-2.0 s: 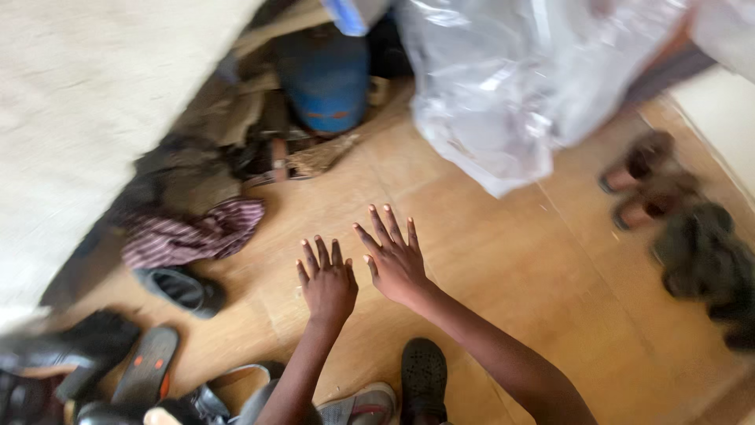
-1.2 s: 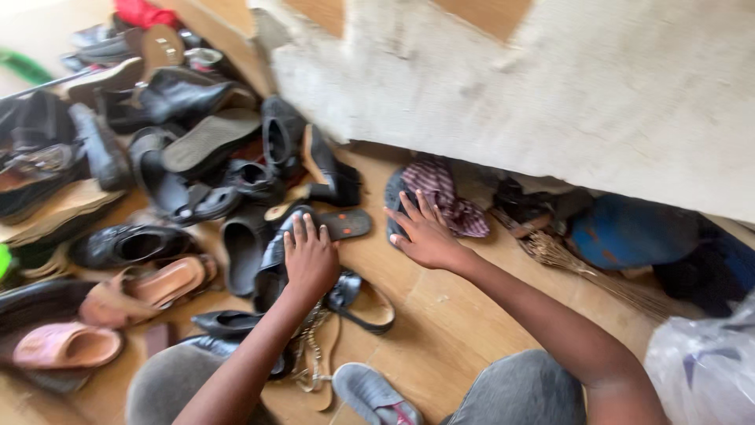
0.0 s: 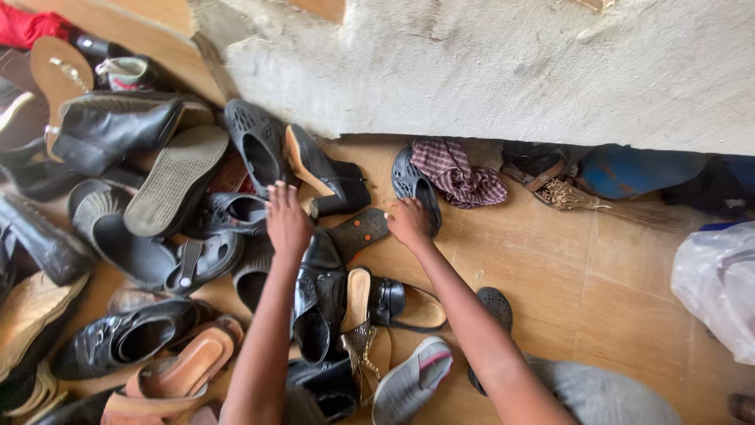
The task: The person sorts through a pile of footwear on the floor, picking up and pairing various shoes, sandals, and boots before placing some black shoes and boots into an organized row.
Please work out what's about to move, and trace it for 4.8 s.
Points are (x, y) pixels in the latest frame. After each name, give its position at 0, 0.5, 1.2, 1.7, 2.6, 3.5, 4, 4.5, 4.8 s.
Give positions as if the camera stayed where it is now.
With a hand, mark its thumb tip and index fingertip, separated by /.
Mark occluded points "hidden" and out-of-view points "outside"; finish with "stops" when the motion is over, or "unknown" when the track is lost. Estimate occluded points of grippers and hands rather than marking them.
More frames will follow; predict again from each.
dark gray perforated foam clog: (414, 187) (394, 189) (406, 149) (390, 219) (397, 143) (416, 160) (444, 148) (363, 223) (394, 163)
dark gray perforated foam clog: (257, 144) (253, 187) (198, 209) (295, 234) (226, 230) (269, 210) (249, 214) (329, 226) (249, 215)
left hand: (296, 207)/(286, 184) (232, 207)/(251, 217) (202, 272)/(223, 244) (249, 274)/(279, 265) (258, 285)/(274, 288) (275, 284)/(303, 250) (270, 262)/(300, 249) (300, 245)/(328, 247) (238, 272)/(254, 245)
right hand: (388, 217)/(390, 204) (404, 197)/(401, 188) (416, 186)/(418, 184) (405, 218)/(414, 202) (426, 180)/(402, 182) (418, 201)/(397, 215) (436, 199)/(414, 219) (395, 236)/(387, 256) (420, 205)/(402, 218)

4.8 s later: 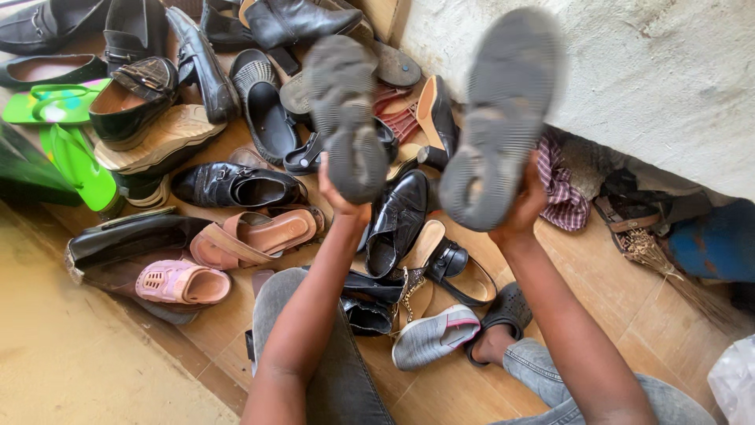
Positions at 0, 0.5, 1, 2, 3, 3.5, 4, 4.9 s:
dark gray perforated foam clog: (501, 118) (442, 144) (421, 151) (544, 129) (556, 140) (622, 114) (458, 177) (518, 125)
dark gray perforated foam clog: (348, 118) (368, 131) (394, 205) (393, 132) (395, 139) (400, 120) (394, 157) (316, 152)
left hand: (320, 161)/(341, 145) (346, 175)/(372, 166) (375, 177)/(390, 185) (401, 155)/(396, 168) (413, 211)/(418, 188) (399, 195)/(408, 173) (408, 187)/(399, 158) (374, 182)/(381, 154)
right hand: (515, 158)/(485, 169) (455, 158)/(435, 177) (455, 168)/(441, 183) (512, 164)/(519, 163) (506, 197)/(517, 179) (516, 191)/(522, 175) (460, 223)/(464, 201) (491, 201)/(518, 158)

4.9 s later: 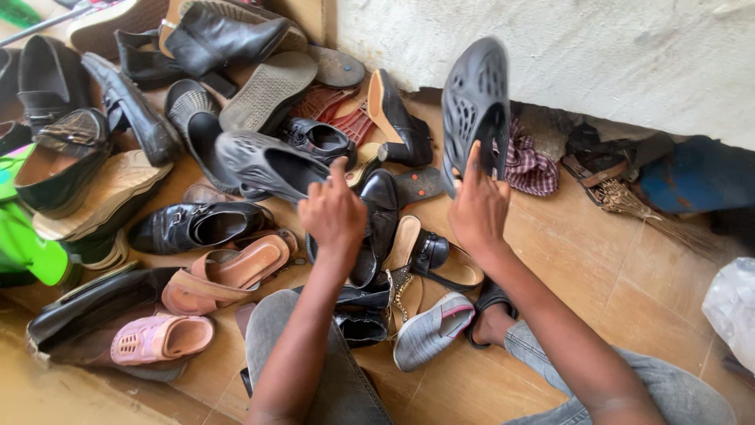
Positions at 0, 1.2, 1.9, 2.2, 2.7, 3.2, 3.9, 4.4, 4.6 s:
dark gray perforated foam clog: (475, 109) (438, 140) (412, 145) (458, 132) (431, 126) (431, 162) (421, 156) (405, 155) (417, 166)
dark gray perforated foam clog: (274, 168) (340, 129) (334, 152) (259, 150) (319, 132) (375, 161) (364, 170) (341, 152) (360, 157)
left hand: (340, 188)/(342, 158) (354, 180)/(372, 163) (346, 188)/(359, 187) (262, 170)/(264, 163) (268, 161)/(260, 159) (347, 173)/(340, 152) (334, 170)/(332, 155) (298, 171)/(297, 174) (319, 174)/(319, 170)
right hand: (461, 188)/(480, 141) (434, 214)/(425, 203) (424, 209)/(411, 201) (448, 167)/(452, 151) (444, 161)/(438, 147) (452, 161)/(446, 156) (454, 158)/(449, 152) (437, 172)/(433, 170) (445, 165)/(439, 163)

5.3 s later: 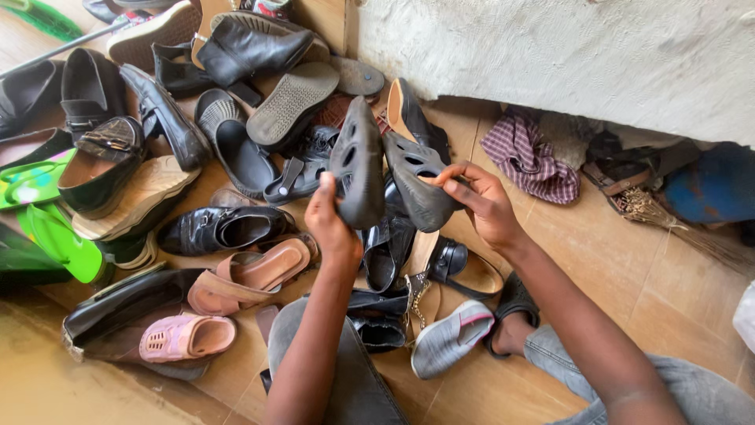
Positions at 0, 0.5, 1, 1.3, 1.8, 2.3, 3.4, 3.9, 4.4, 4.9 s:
dark gray perforated foam clog: (421, 181) (399, 188) (418, 128) (382, 208) (388, 56) (347, 108) (635, 256) (640, 421) outside outside
dark gray perforated foam clog: (357, 163) (318, 161) (246, 172) (349, 245) (273, 136) (353, 195) (495, 239) (580, 387) outside outside
left hand: (322, 182)/(335, 197) (355, 223)/(350, 221) (309, 204)/(299, 206) (354, 257)/(349, 240) (305, 183)/(288, 187) (342, 204)/(331, 193) (517, 292)/(517, 257) (584, 424)/(596, 398) outside outside
right hand: (448, 191)/(439, 187) (409, 230)/(393, 222) (410, 195)/(401, 168) (390, 233)/(344, 218) (471, 117)/(449, 106) (425, 141)/(418, 126) (575, 282)/(569, 264) outside/(623, 412) outside outside

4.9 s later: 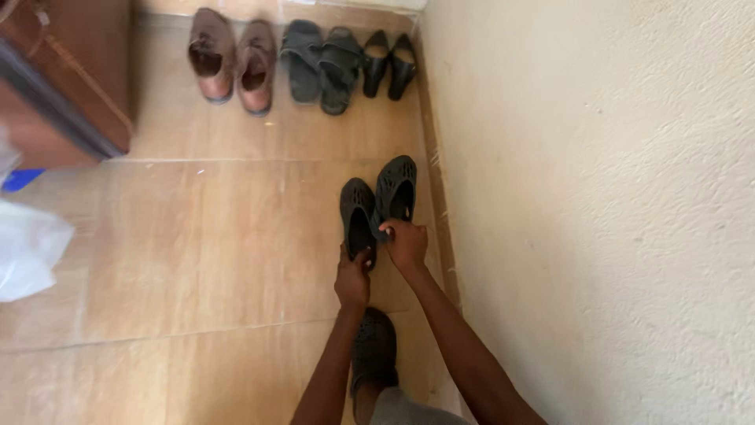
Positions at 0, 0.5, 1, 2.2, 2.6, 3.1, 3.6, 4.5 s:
dark gray perforated foam clog: (395, 195) (398, 147) (389, 147) (389, 147) hidden hidden hidden hidden
dark gray perforated foam clog: (357, 221) (363, 150) (350, 146) (350, 146) hidden hidden hidden hidden
left hand: (361, 260)/(367, 244) (374, 189)/(366, 162) (365, 190)/(359, 160) outside outside outside outside outside
right hand: (390, 231)/(385, 232) (401, 185)/(395, 178) (379, 167)/(385, 142) outside outside outside outside outside

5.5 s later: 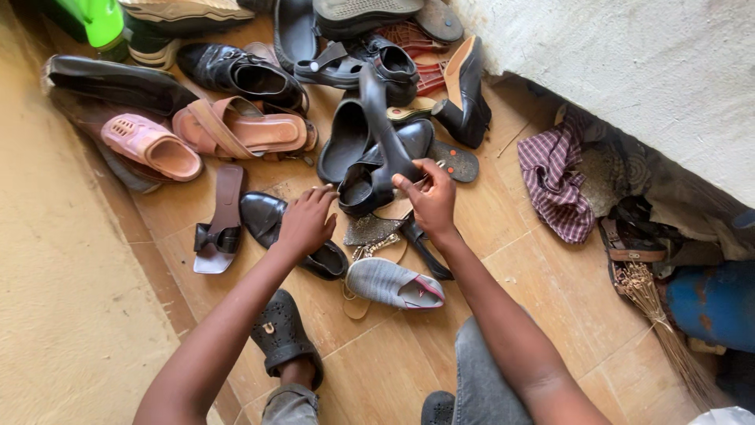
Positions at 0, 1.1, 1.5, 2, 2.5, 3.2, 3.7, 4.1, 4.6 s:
black leather lace-up dress shoe: (380, 171) (359, 182) (295, 147) (268, 159) (185, 153) (300, 156) (264, 174) (266, 176) (168, 142)
black leather lace-up dress shoe: (289, 234) (289, 234) (289, 234) (311, 231) (409, 138) (419, 172) (376, 146) (377, 152) (472, 134)
black pointed pump: (385, 132) (376, 119) (300, 143) stops
left hand: (333, 217)/(335, 193) (344, 236)/(353, 215) (314, 197)/(315, 188) (276, 230)/(260, 216) (133, 164)/(161, 186) (304, 142)/(290, 141) (289, 243)/(292, 235) (294, 230)/(287, 218) (133, 152)/(163, 167)
right hand: (396, 180)/(405, 173) (418, 172)/(424, 152) (390, 204)/(397, 168) (329, 264)/(330, 237) (464, 137)/(453, 131) (446, 138)/(430, 134) (337, 207)/(345, 197) (345, 201)/(356, 190) (475, 147)/(464, 150)

